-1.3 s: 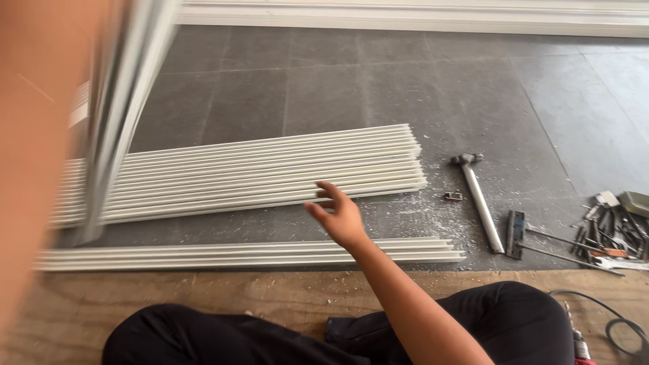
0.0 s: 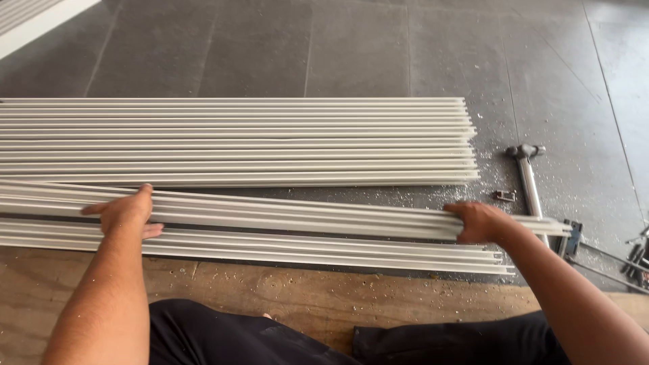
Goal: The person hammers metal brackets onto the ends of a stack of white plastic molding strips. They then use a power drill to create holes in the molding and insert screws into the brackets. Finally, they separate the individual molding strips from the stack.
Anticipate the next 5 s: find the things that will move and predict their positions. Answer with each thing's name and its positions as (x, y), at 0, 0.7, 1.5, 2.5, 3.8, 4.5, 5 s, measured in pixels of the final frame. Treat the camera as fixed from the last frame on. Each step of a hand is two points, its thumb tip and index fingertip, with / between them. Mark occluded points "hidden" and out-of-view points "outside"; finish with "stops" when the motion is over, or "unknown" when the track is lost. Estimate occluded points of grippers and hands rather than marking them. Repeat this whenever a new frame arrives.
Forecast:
bundle of white molding strips: (269, 212) (255, 218) (270, 222) (245, 236) stops
bundle of white molding strips: hidden hidden hidden hidden (251, 104) (244, 200) (236, 220)
bundle of white molding strips: hidden hidden hidden hidden hidden outside (179, 70)
left hand: (146, 192)/(81, 214) (226, 213)/(225, 209) (265, 226)/(256, 204) (278, 256)/(271, 208) (226, 139)/(220, 96) outside outside
right hand: (462, 238)/(443, 209) (427, 232)/(420, 210) (346, 241)/(352, 208) (390, 226)/(400, 194) (407, 184)/(418, 149) (361, 219)/(362, 199) (374, 230)/(376, 214)

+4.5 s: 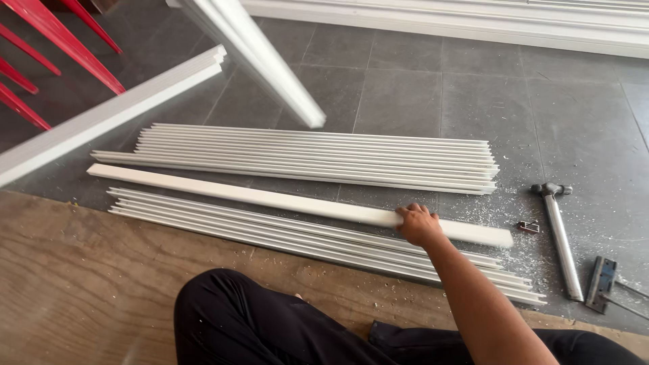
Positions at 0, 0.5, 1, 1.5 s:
bundle of white molding strips: (294, 203) (287, 214) stops
bundle of white molding strips: (248, 43) (261, 96) (306, 172) (309, 189)
left hand: (151, 15)/outside (124, 68)/(142, 74) (235, 153)/(240, 165) (247, 169)/(221, 181)
right hand: (394, 228)/(396, 211) (402, 231)/(405, 218) (481, 190)/(470, 143) (427, 221)/(420, 189)

